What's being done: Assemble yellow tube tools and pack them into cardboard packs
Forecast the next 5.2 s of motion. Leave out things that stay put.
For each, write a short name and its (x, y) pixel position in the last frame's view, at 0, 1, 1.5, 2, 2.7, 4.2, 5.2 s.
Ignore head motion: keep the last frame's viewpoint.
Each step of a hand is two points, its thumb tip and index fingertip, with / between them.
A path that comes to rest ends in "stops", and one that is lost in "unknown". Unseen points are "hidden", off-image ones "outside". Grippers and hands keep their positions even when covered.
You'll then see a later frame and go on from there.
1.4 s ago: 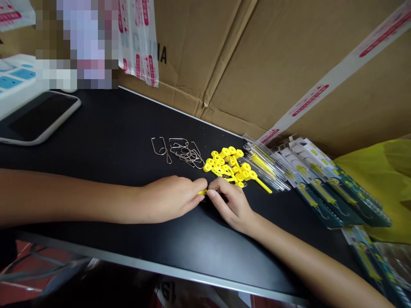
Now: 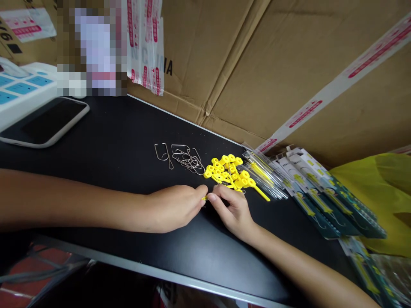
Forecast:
yellow plunger rod with metal spring: (203, 199) (204, 202) (213, 173) (206, 187) (191, 180) (186, 185) (172, 198)
metal wire hook: hidden hidden (226, 196) (198, 227) (181, 207) (175, 207) (175, 209)
left hand: (205, 201)/(197, 208) (215, 193)/(216, 188) (197, 136)/(218, 164) (212, 172)/(214, 178) (206, 167)/(209, 172) (205, 172)/(207, 179) (207, 177)/(206, 183)
right hand: (209, 194)/(217, 209) (212, 199)/(209, 203) (233, 175)/(229, 188) (207, 204)/(208, 209) (236, 171)/(234, 173) (243, 180)/(243, 181) (222, 173)/(220, 174)

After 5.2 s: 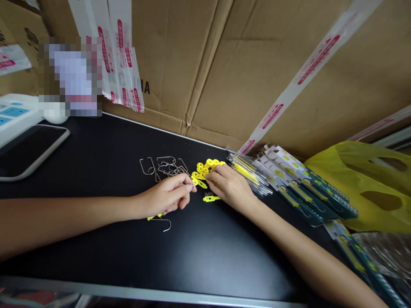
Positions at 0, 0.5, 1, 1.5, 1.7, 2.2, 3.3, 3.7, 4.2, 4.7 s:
yellow plunger rod with metal spring: (161, 212) (163, 214) (162, 215) (163, 215) (162, 218) (164, 216) (161, 222) (159, 222) (156, 223) (149, 224)
metal wire hook: (164, 223) (166, 228) (165, 229) (165, 230) (165, 231) (165, 234) (164, 238) (162, 235) (162, 235) (153, 237)
flat yellow threaded connector: hidden (204, 187) (204, 187) (203, 188) (203, 190) (202, 187) (198, 191) (200, 193) (202, 196) (200, 197)
left hand: (193, 186)/(193, 192) (196, 189)/(187, 193) (196, 190)/(187, 193) (195, 190)/(187, 193) (195, 191)/(186, 194) (195, 189)/(186, 193) (195, 190)/(186, 193) (195, 191)/(188, 196) (195, 193)/(189, 201) (193, 196)/(184, 209)
right hand: (208, 179)/(207, 180) (205, 191)/(208, 196) (204, 191)/(204, 192) (203, 192)/(206, 194) (202, 194)/(202, 196) (203, 192)/(205, 195) (200, 195)/(200, 195) (196, 197)/(200, 195) (198, 199)/(201, 199) (205, 196)/(205, 199)

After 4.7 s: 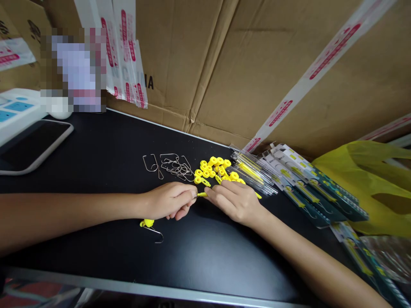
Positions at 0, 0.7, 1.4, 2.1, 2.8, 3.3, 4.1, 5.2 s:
yellow plunger rod with metal spring: (152, 221) (166, 208) (163, 210) (154, 217) (155, 217) (174, 203) (166, 207) (177, 203)
flat yellow threaded connector: (203, 195) (206, 179) (205, 179) (209, 185) (207, 180) (211, 182) (206, 187) (212, 186)
clear plastic tube: hidden hidden (251, 168) (257, 154) (238, 168) (226, 175) (226, 175) (232, 174)
left hand: (196, 194)/(187, 206) (197, 185)/(196, 197) (198, 187)/(195, 198) (199, 193)/(195, 205) (199, 189)/(195, 196) (187, 196)/(197, 187) (193, 196)/(201, 187) (191, 200)/(209, 182)
right hand: (208, 194)/(208, 197) (246, 170)/(250, 168) (252, 178)/(251, 174) (258, 154)/(266, 150) (234, 169)/(238, 164) (224, 176)/(218, 174) (230, 171)/(224, 171) (239, 165)/(231, 171)

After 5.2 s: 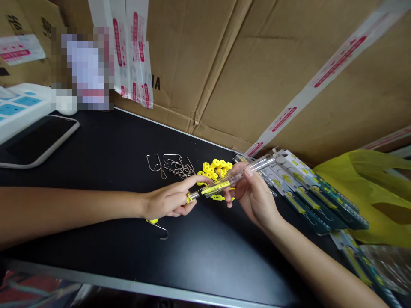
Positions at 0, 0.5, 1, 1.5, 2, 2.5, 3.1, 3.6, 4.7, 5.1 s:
yellow plunger rod with metal spring: (180, 203) (186, 203) (192, 192) (193, 204) (193, 203) (223, 182) (229, 182) (231, 185) (221, 189) (219, 189)
metal wire hook: (162, 229) (157, 237) (168, 217) (168, 219) (166, 225) hidden hidden hidden hidden hidden
flat yellow threaded connector: (216, 187) (220, 190) (229, 180) (241, 206) (243, 193) (279, 175) (281, 161) (289, 169) (283, 176) (279, 197)
clear plastic tube: (236, 177) (236, 178) (237, 176) (241, 206) (239, 194) (262, 176) (260, 169) (257, 177) (251, 182) (247, 192)
left hand: (194, 201)/(213, 184) (199, 209)/(214, 183) (202, 194)/(206, 175) (203, 187)/(208, 172) (202, 177)/(207, 173) (202, 178)/(208, 185) (204, 192)/(196, 205) (207, 192)/(199, 204) (206, 194)/(200, 209) (201, 181)/(192, 198)
right hand: (244, 168)/(234, 173) (240, 170)/(232, 176) (241, 172)/(227, 175) (202, 213)/(193, 200) (200, 208)/(199, 199) (223, 184)/(221, 179) (225, 185)/(226, 178) (214, 197)/(214, 187) (204, 201)/(207, 189) (206, 199)/(204, 186)

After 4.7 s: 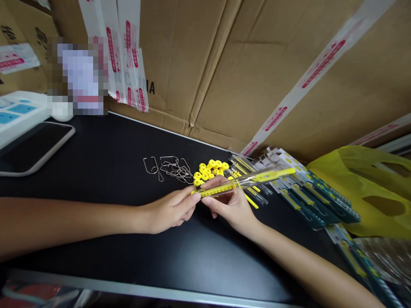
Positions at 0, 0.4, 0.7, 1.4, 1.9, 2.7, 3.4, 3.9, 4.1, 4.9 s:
yellow plunger rod with metal spring: (217, 189) (215, 190) (197, 164) (195, 163) (195, 164) (177, 171) (183, 183) (187, 189) (186, 188) (179, 173)
flat yellow threaded connector: (274, 175) (271, 195) (243, 151) (239, 156) (239, 158) (222, 167) (228, 188) (236, 194) (236, 195) (221, 172)
clear plastic tube: (245, 181) (242, 191) (219, 157) (216, 159) (215, 161) (198, 169) (203, 186) (210, 191) (209, 191) (198, 173)
left hand: (203, 194)/(198, 210) (197, 182)/(189, 199) (180, 163)/(178, 182) (181, 161)/(176, 182) (182, 160)/(178, 180) (163, 165)/(155, 189) (169, 174)/(161, 194) (173, 178)/(163, 199) (173, 179)/(162, 200) (168, 167)/(157, 190)
right hand: (201, 201)/(203, 189) (202, 200)/(201, 187) (232, 174)/(229, 172) (239, 188)/(230, 185) (236, 187)/(228, 185) (247, 194)/(241, 192) (251, 198)/(252, 193) (250, 202)/(249, 196) (247, 202)/(246, 197) (243, 189)/(240, 183)

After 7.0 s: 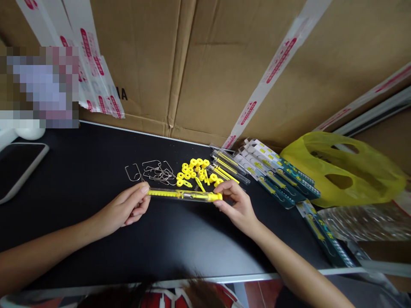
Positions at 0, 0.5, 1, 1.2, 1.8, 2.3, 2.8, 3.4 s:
right hand: (214, 201)/(217, 195) (218, 197)/(219, 190) (217, 194)/(215, 197) (215, 198)/(214, 188) (218, 198)/(217, 186) (221, 197)/(219, 199) (218, 188)/(220, 211) (215, 199)/(217, 212)

